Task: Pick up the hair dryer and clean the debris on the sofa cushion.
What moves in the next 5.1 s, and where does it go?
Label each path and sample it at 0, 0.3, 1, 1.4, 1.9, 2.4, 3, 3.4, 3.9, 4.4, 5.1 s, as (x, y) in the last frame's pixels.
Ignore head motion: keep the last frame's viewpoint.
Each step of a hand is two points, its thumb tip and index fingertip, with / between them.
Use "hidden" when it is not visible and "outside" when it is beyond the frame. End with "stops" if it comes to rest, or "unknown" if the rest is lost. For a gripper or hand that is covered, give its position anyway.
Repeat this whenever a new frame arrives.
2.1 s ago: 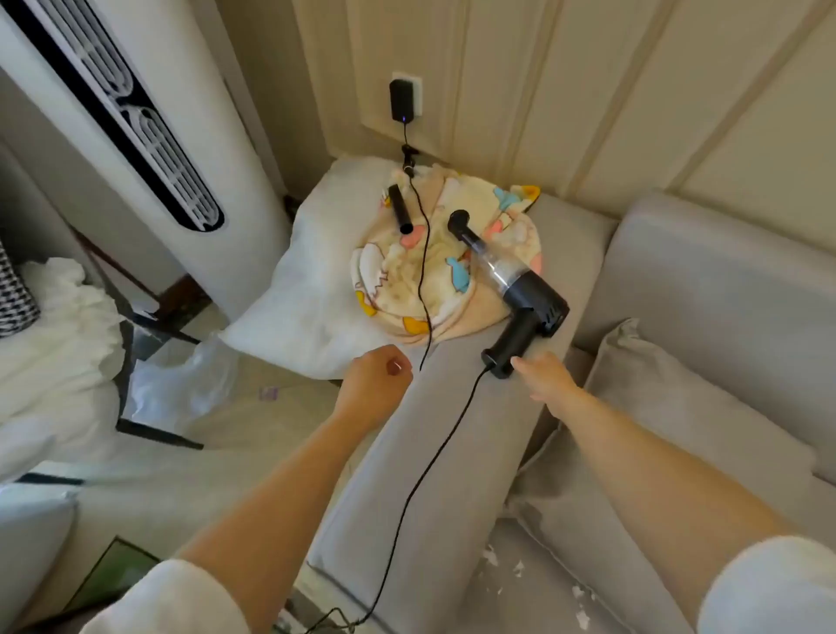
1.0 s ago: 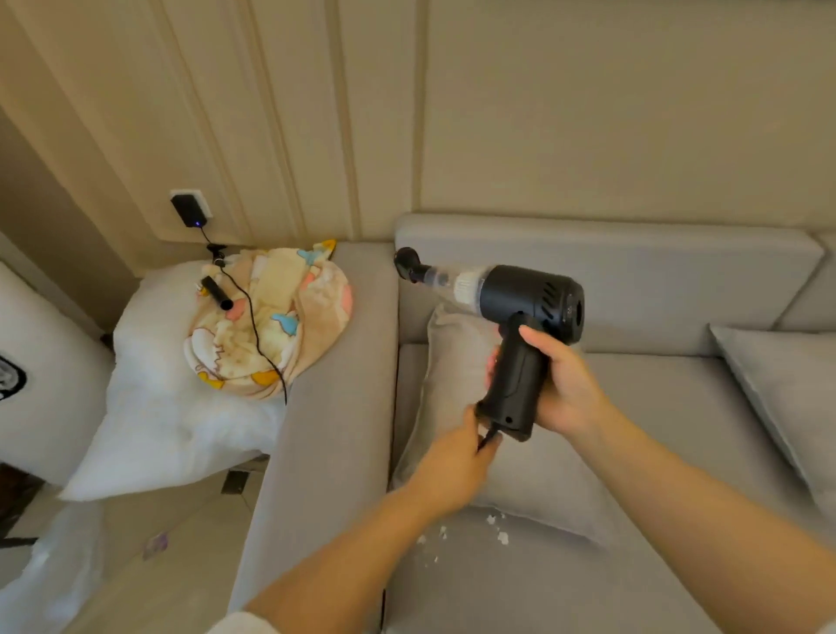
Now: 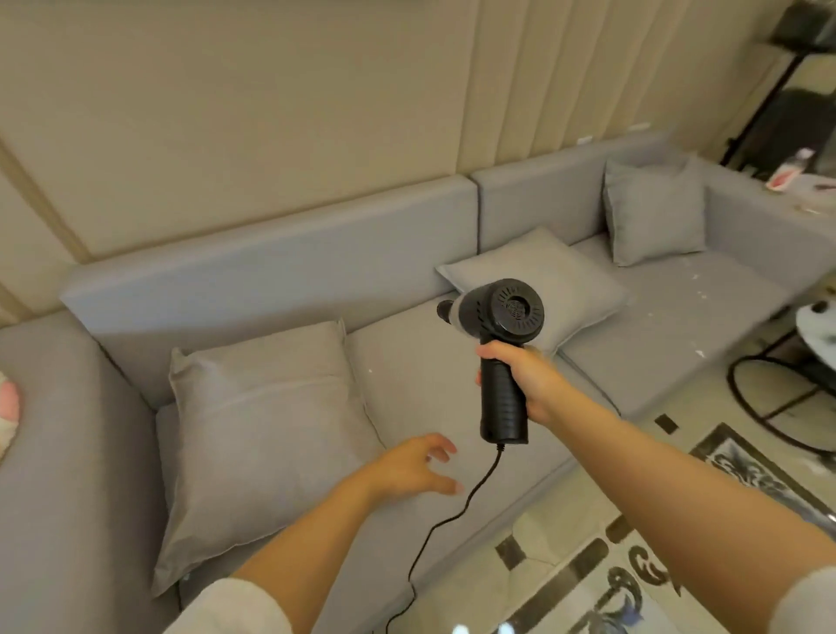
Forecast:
black handheld vacuum cleaner: (502, 327) (632, 319) outside (815, 297) outside (821, 309) (790, 299) (775, 300) (776, 280) (786, 256) (779, 265)
black power cord: (438, 526) (543, 512) (752, 390) (711, 366) (738, 329) (751, 327) (728, 316) (714, 311) (718, 300) (740, 286) (753, 296)
left hand: (461, 485)/(457, 450) (558, 459)/(558, 456) (745, 379)/(732, 398) (700, 350)/(692, 356) (729, 308)/(717, 316) (739, 308)/(729, 316) (717, 295)/(712, 305) (703, 290)/(698, 299) (708, 278)/(700, 287) (729, 268)/(724, 278) (747, 278)/(740, 287)
right hand: (472, 352)/(478, 356) (600, 338)/(601, 342) outside/(831, 330) (789, 309)/(781, 314) (833, 312)/(826, 324) (802, 314)/(801, 323) (776, 303)/(770, 317) (762, 302)/(759, 317) (762, 284)/(759, 297) (773, 262)/(773, 271) (766, 271)/(763, 280)

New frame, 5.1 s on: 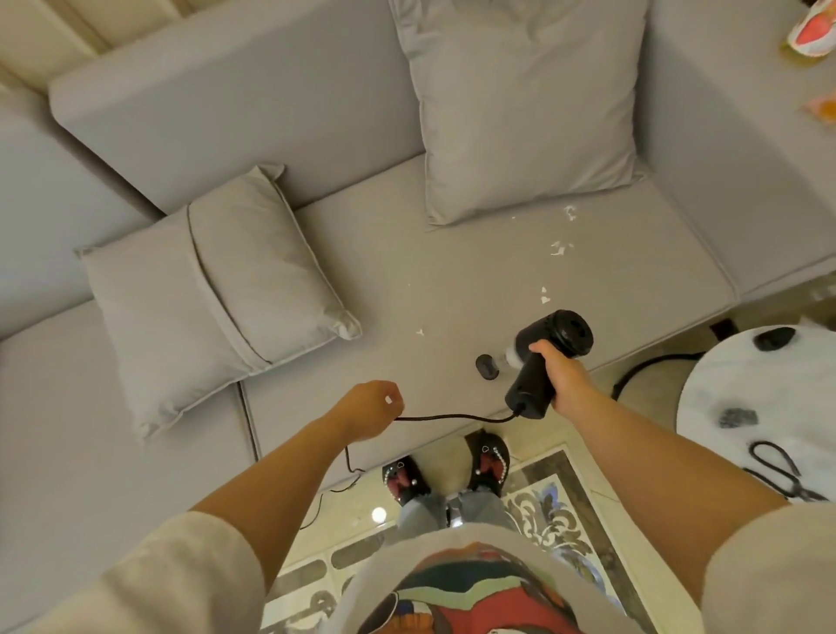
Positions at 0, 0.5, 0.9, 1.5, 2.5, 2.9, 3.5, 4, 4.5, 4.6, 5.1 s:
black handheld vacuum cleaner: (546, 345) (524, 319) (489, 318) (459, 298) (438, 239) (412, 232) (399, 265) (577, 202) (636, 216) (641, 217) (621, 237)
black power cord: (431, 418) (413, 408) (387, 413) (357, 397) (394, 357) (385, 356) (369, 388) (442, 330) (545, 301) (554, 303) (539, 310)
left hand: (398, 398)/(400, 403) (378, 394)/(386, 401) (354, 394)/(366, 401) (322, 381)/(332, 386) (359, 368)/(356, 380) (356, 378)/(359, 382) (338, 402)/(339, 417) (400, 344)/(391, 358) (498, 309)/(496, 311) (507, 316)/(508, 316) (495, 317)/(492, 324)
right hand: (525, 347)/(533, 354) (505, 326)/(512, 335) (468, 329)/(484, 336) (439, 310)/(452, 317) (426, 251)/(436, 256) (403, 243)/(416, 249) (391, 280)/(407, 285) (550, 216)/(562, 225) (618, 228)/(622, 240) (623, 230)/(626, 242) (605, 248)/(611, 257)

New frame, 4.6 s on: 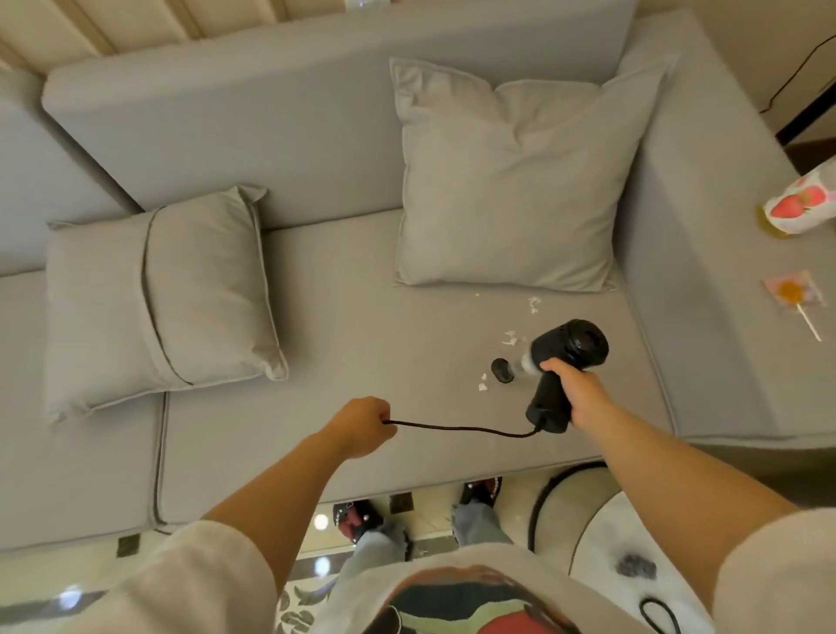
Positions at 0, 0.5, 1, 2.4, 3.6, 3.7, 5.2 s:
black handheld vacuum cleaner: (562, 354) (541, 366) (589, 347) (590, 296) (578, 290) (579, 290) (607, 272)
black power cord: (438, 427) (424, 428) (432, 396) (480, 366) (477, 371) (476, 367) (502, 351)
left hand: (392, 425)/(382, 432) (380, 423)/(370, 433) (391, 387)/(381, 391) (439, 365)/(431, 372) (439, 371)/(429, 377) (439, 371)/(429, 378) (464, 355)/(456, 362)
right hand: (538, 364)/(546, 372) (520, 374)/(529, 382) (564, 349)/(572, 358) (573, 302)/(577, 310) (560, 298)/(565, 303) (562, 297)/(568, 303) (588, 277)/(590, 285)

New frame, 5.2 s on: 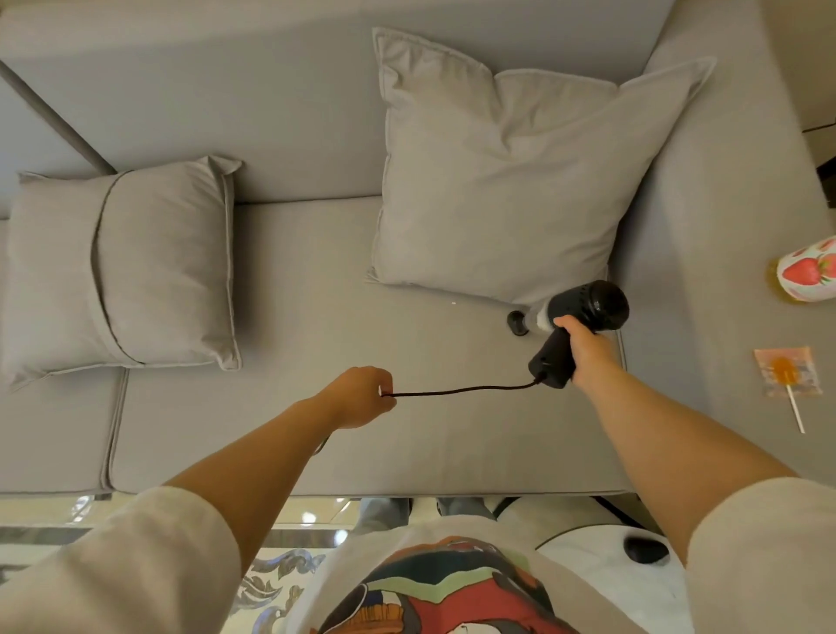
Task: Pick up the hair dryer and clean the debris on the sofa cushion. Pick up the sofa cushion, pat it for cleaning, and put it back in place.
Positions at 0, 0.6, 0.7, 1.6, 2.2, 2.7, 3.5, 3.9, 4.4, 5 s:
black handheld vacuum cleaner: (576, 315) (565, 319) (549, 317) (462, 265) (423, 219) (328, 223) (306, 226) (284, 221) (308, 220) (274, 210)
black power cord: (438, 392) (455, 400) (448, 404) (408, 403) (390, 394) (341, 393) (328, 390) (279, 412) (329, 363) (292, 367)
plain grey cushion: (506, 180) (506, 180) (506, 180) (506, 180) (506, 180) (522, 175) (532, 174) (492, 230) (521, 231) (552, 243)
left hand: (393, 393)/(387, 396) (410, 392)/(402, 394) (405, 395)/(399, 394) (411, 355)/(393, 360) (445, 290)/(425, 270) (355, 300)/(336, 280) (341, 287)/(321, 273) (314, 293)/(293, 277) (339, 276)/(323, 267) (314, 267)/(296, 259)
right hand: (552, 319)/(558, 326) (547, 330)/(551, 337) (531, 333)/(535, 337) (446, 291)/(454, 287) (512, 219)/(517, 212) (527, 171)/(558, 117) (555, 56)/(547, 49) (526, 177)/(538, 157) (517, 213)/(563, 164) (516, 189)/(529, 191)

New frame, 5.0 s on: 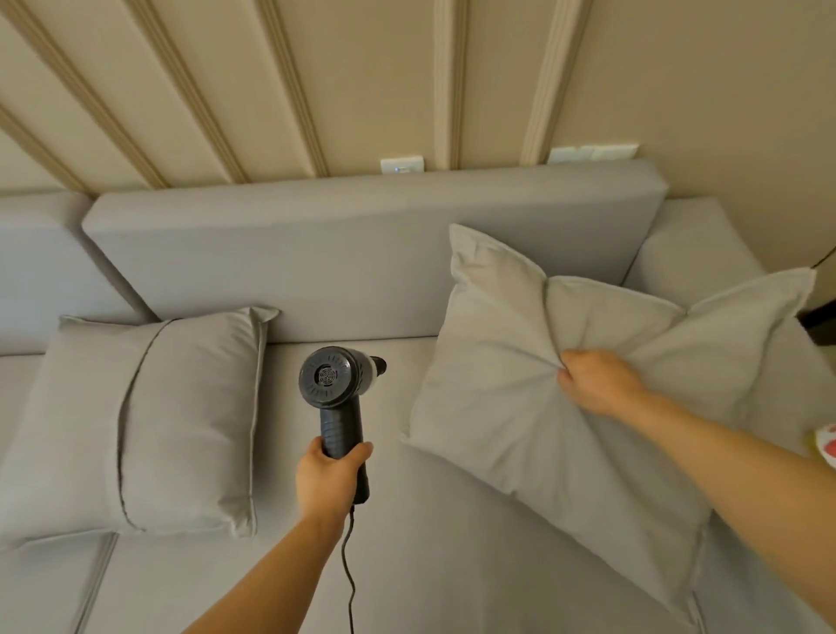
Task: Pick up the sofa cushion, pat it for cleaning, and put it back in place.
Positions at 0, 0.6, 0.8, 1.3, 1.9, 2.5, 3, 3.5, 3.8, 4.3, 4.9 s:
black handheld vacuum cleaner: (337, 390) (326, 449) (360, 485) (347, 467) (285, 378) (281, 420) (218, 401) (192, 398) (201, 406) (222, 382) (254, 373)
black power cord: (347, 570) outside outside outside (285, 622) outside (166, 621) (133, 586) (139, 562) (150, 569) outside
plain grey cushion: (588, 405) outside outside outside (554, 327) (542, 349) stops
grey cushion with seam flap: (135, 425) (135, 425) (135, 425) (135, 425) (135, 425) (135, 425) (135, 425) (135, 425) (137, 427) (141, 414) (68, 405)
left hand: (373, 447)/(354, 438) (337, 534)/(322, 512) (362, 576)/(351, 547) (353, 556)/(337, 527) (320, 451)/(299, 438) (302, 504)/(276, 479) (84, 543)/(101, 517) (102, 454)/(95, 453) (126, 439)/(115, 436) (13, 361)/(31, 382) outside
right hand: (561, 367)/(570, 366) outside outside outside (583, 281)/(585, 274) (279, 465)/(269, 465) (194, 431)/(214, 427) (172, 424)/(183, 424) (186, 428)/(190, 426) (199, 409)/(209, 412) (228, 402)/(241, 402)

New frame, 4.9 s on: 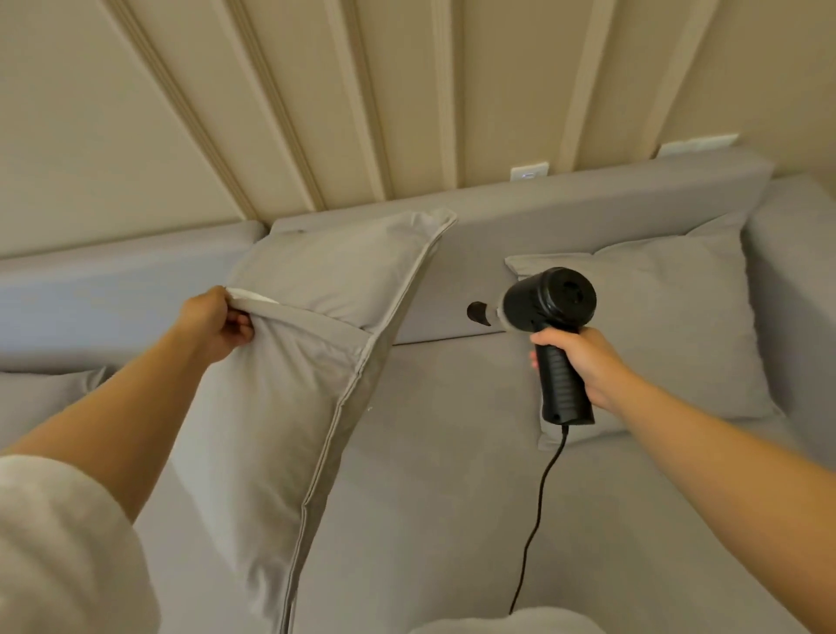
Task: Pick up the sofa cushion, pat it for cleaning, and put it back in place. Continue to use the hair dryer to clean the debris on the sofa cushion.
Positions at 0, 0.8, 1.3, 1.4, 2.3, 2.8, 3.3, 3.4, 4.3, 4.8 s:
black handheld vacuum cleaner: (547, 314) (821, 368) (617, 354) (559, 365) (81, 364) (348, 379) (365, 383) (359, 383) (260, 443) (318, 370)
black power cord: (538, 520) (683, 541) (586, 566) (542, 572) outside (248, 505) (268, 476) (263, 480) (159, 513) (245, 459)
grey cushion with seam flap: (300, 386) (492, 315) (495, 349) stops
left hand: (228, 305)/(235, 300) (546, 315)/(526, 306) (414, 388)/(414, 393) (367, 414)/(370, 417) (192, 603)/(189, 593) (199, 528)/(211, 523) (231, 488)/(242, 485) (228, 490)/(239, 488) (137, 517)/(149, 517) (230, 466)/(232, 469)
right hand: (529, 338)/(530, 340) (779, 380)/(786, 375) (602, 378)/(596, 375) (542, 391)/(544, 389) (62, 392)/(82, 388) (326, 390)/(341, 392) (344, 393)/(363, 397) (338, 394)/(357, 397) (242, 451)/(253, 456) (305, 379)/(314, 383)

